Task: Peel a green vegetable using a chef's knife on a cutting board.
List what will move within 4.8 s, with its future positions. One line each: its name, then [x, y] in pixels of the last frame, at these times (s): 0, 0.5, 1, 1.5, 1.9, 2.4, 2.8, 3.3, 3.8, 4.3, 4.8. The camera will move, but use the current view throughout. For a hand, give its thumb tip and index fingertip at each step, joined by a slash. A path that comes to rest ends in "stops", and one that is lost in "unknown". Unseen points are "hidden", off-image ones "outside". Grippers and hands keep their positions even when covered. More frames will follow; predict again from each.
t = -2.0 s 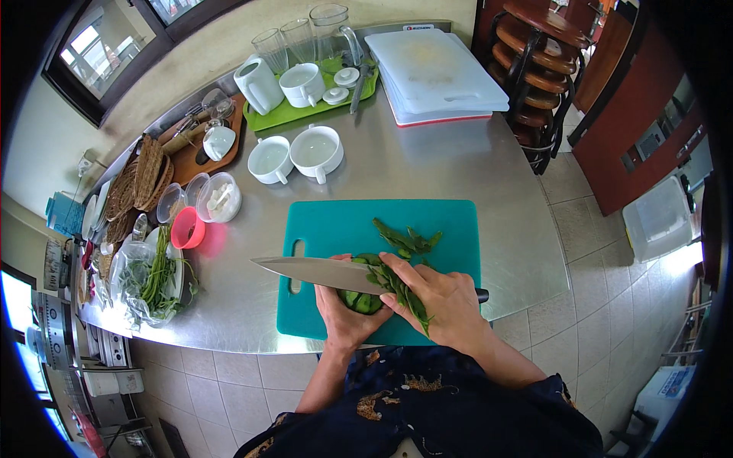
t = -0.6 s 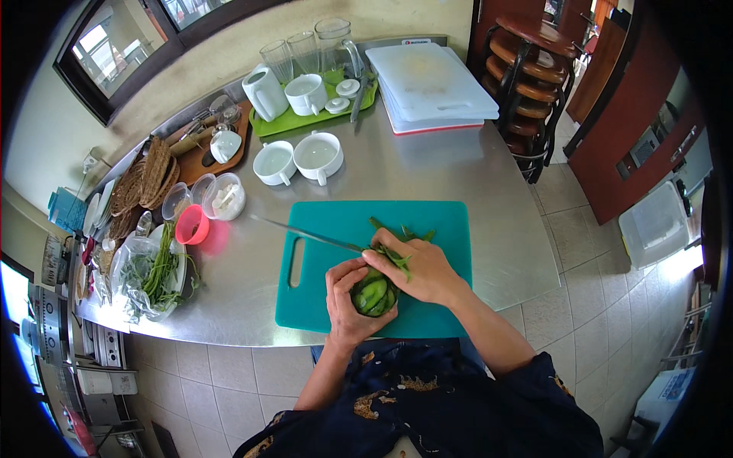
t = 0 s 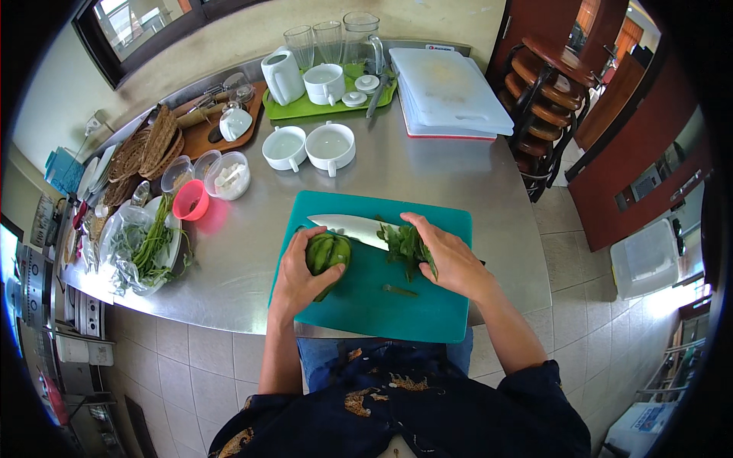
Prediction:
chef's knife with black handle: [372, 232] [375, 231] [375, 231] [375, 231] [386, 235] [416, 233] [424, 239] [430, 239] [446, 246] [472, 230] [426, 268]
left hand: [341, 269]/[323, 233] [356, 277]/[339, 232] [427, 298]/[418, 256] [408, 283]/[401, 254] [444, 303]/[443, 259] [439, 289]/[420, 238] [444, 286]/[418, 232] [456, 295]/[436, 241] [454, 297]/[435, 240] [400, 273]/[409, 264] [339, 269]/[302, 230]
right hand: [423, 266]/[407, 217] [435, 242]/[416, 206] [422, 256]/[416, 216] [440, 268]/[448, 253] [445, 275]/[455, 259] [464, 274]/[475, 262] [471, 282]/[482, 268] [474, 283]/[485, 271] [496, 291]/[508, 281] [514, 285]/[513, 280] [473, 312]/[465, 308]

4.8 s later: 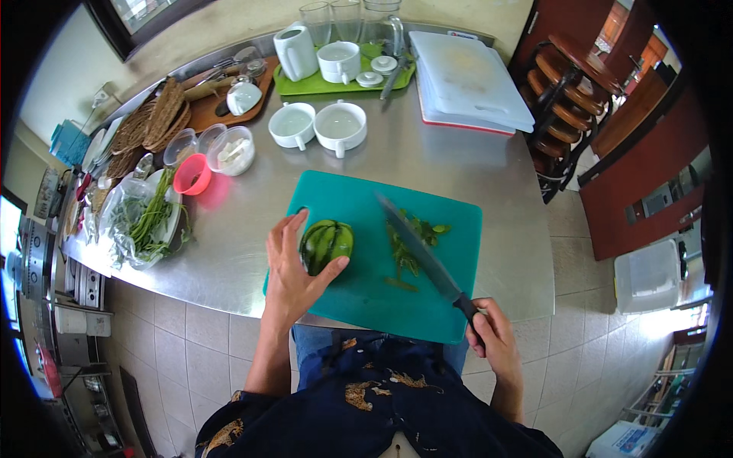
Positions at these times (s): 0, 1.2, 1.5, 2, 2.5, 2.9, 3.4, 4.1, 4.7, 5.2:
chef's knife with black handle: [431, 263] [357, 294] [350, 310] [354, 295] [358, 295] [351, 292] [350, 294] [357, 285] [362, 283] [362, 280]
green chayote: [325, 246] [360, 238] [362, 243] [362, 242] [362, 242] [360, 243] [360, 245] [363, 245] stops
left hand: [339, 256]/[303, 212] [329, 218]/[365, 217] [332, 222]/[368, 224] [330, 225]/[368, 225] [330, 224]/[369, 224] [334, 228]/[369, 229] [334, 233]/[368, 231] [337, 237]/[369, 230] [343, 242]/[368, 234] [341, 246]/[368, 236]
right hand: [474, 314]/[466, 308] [400, 309]/[385, 275] [373, 324]/[378, 266] [376, 315]/[379, 266] [374, 313]/[376, 269] [368, 309]/[375, 266] [368, 311]/[379, 269] [377, 305]/[377, 264] [387, 301]/[381, 252] [385, 299]/[382, 257]

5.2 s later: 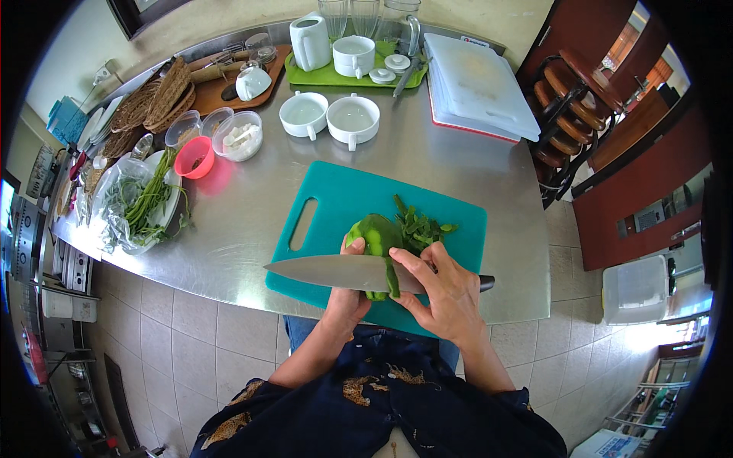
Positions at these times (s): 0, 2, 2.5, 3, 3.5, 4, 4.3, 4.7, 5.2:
chef's knife with black handle: [372, 274] [368, 263] [376, 261] [404, 235] [385, 270] [381, 267] [376, 262] [377, 257] [374, 253]
green chayote: [373, 243] [373, 245] [378, 245] [376, 258] [378, 244] [376, 242] [376, 238] stops
long green peel strips: hidden [401, 284] [417, 284] [446, 268] [417, 286] [411, 283] [404, 278] [404, 275] [408, 272]
left hand: [349, 239]/[375, 230] [381, 255]/[375, 221] [389, 262]/[376, 221] [380, 263]/[374, 222] [401, 272]/[371, 215] [400, 269]/[369, 215] [400, 265]/[371, 218] [399, 272]/[371, 218] [401, 276]/[374, 223]
right hand: [394, 294]/[395, 251] [387, 284]/[400, 233] [400, 283]/[409, 230] [425, 267]/[432, 224] [413, 289]/[410, 238] [408, 287]/[407, 234] [403, 282]/[404, 233] [403, 278]/[407, 231] [399, 274]/[407, 223]

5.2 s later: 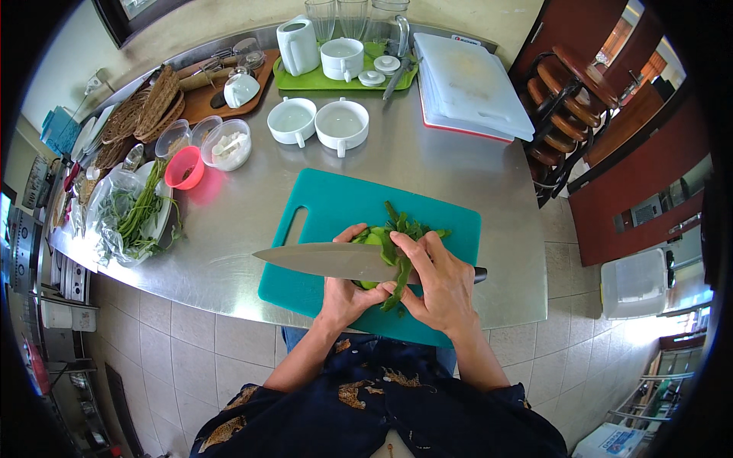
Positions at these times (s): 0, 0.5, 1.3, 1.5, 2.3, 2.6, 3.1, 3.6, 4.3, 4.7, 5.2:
chef's knife with black handle: [364, 262] [362, 258] [377, 251] [369, 270] [360, 276] [352, 271] [343, 271] [346, 271] [363, 276] [363, 292] [354, 291]
green chayote: [372, 245] [372, 257] [362, 260] [359, 243] [351, 247] [351, 246] [351, 248] [356, 252] [353, 235] [351, 232] [347, 223]
long green peel strips: [400, 281] [401, 277] [417, 280] [410, 285] [397, 289] [387, 284] [383, 283] [392, 286] [403, 291] [404, 306] [390, 305]
left hand: [394, 284]/[364, 231] [391, 282]/[365, 236] [387, 278]/[349, 224] [380, 278]/[344, 223] [380, 279]/[337, 228] [380, 280]/[338, 230] [382, 294]/[337, 233] [382, 292]/[342, 237] [331, 232]/[363, 220] [329, 215]/[360, 206] [319, 204]/[358, 197]
right hand: [391, 283]/[397, 232] [389, 277]/[402, 233] [402, 275]/[407, 229] [392, 290]/[398, 236] [380, 295]/[381, 242] [375, 290]/[378, 240] [373, 292]/[378, 240] [376, 292]/[383, 248] [390, 298]/[390, 245] [388, 309]/[384, 264] [377, 307]/[370, 263]

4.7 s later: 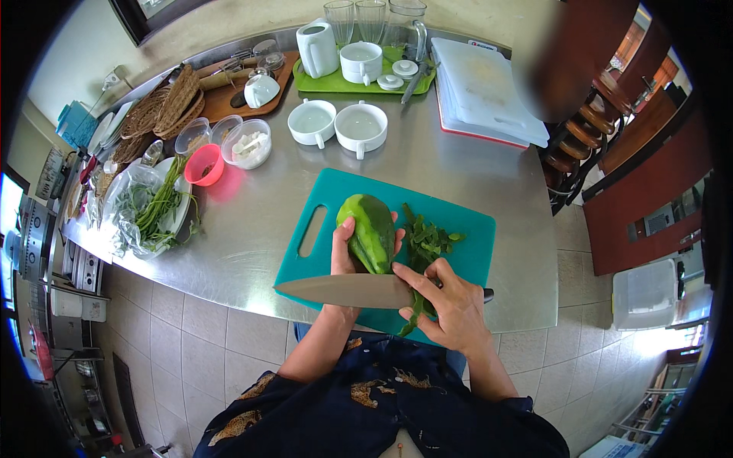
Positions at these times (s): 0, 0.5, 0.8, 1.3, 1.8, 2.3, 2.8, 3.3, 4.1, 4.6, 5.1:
chef's knife with black handle: [378, 291] [369, 290] [370, 281] [366, 286] [361, 284] [359, 279] [355, 274] [359, 269] [365, 261] [367, 258] [368, 255]
long green peel strips: [417, 306] [403, 304] [408, 298] [402, 298] [398, 296] [396, 292] [390, 287] [391, 282] [397, 272] [396, 268] [403, 267]
left hand: [347, 214]/[377, 208] [338, 204]/[375, 199] [341, 208]/[377, 204] [348, 207]/[371, 205] [340, 206]/[380, 204] [339, 207]/[378, 203] [342, 210]/[380, 207] [347, 215]/[374, 209] [352, 221]/[372, 210] [361, 224]/[369, 212] [362, 226]/[368, 214]
right hand: [402, 309]/[400, 263] [390, 306]/[385, 263] [390, 299]/[390, 254] [388, 303]/[380, 259] [381, 301]/[378, 257] [378, 297]/[377, 252] [375, 292]/[379, 245] [378, 289]/[378, 242] [390, 282]/[385, 232] [387, 277]/[390, 231] [386, 275]/[396, 228]

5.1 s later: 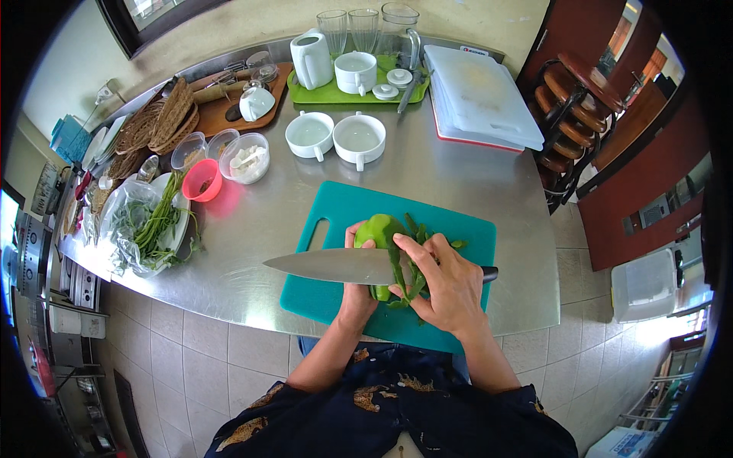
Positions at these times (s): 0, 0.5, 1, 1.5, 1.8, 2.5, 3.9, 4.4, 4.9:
green chayote: [379, 240] [381, 241] [380, 241] [378, 241] [381, 239] [388, 273] [372, 235] [373, 236] [378, 240]
long green peel strips: [409, 277] [412, 274] [412, 273] [414, 271] [410, 268] [436, 271] [402, 275] [405, 271] [409, 268]
left hand: [366, 238]/[370, 225] [371, 247]/[374, 228] [372, 250]/[371, 227] [380, 256]/[368, 225] [381, 263]/[366, 227] [397, 291]/[379, 234] [352, 240]/[385, 230] [353, 249]/[365, 229] [364, 254]/[366, 226]
right hand: [392, 285]/[401, 239] [391, 279]/[403, 237] [393, 282]/[404, 234] [390, 286]/[409, 232] [387, 279]/[406, 228] [411, 285]/[421, 235] [384, 283]/[391, 233] [385, 280]/[400, 235] [388, 276]/[404, 229]

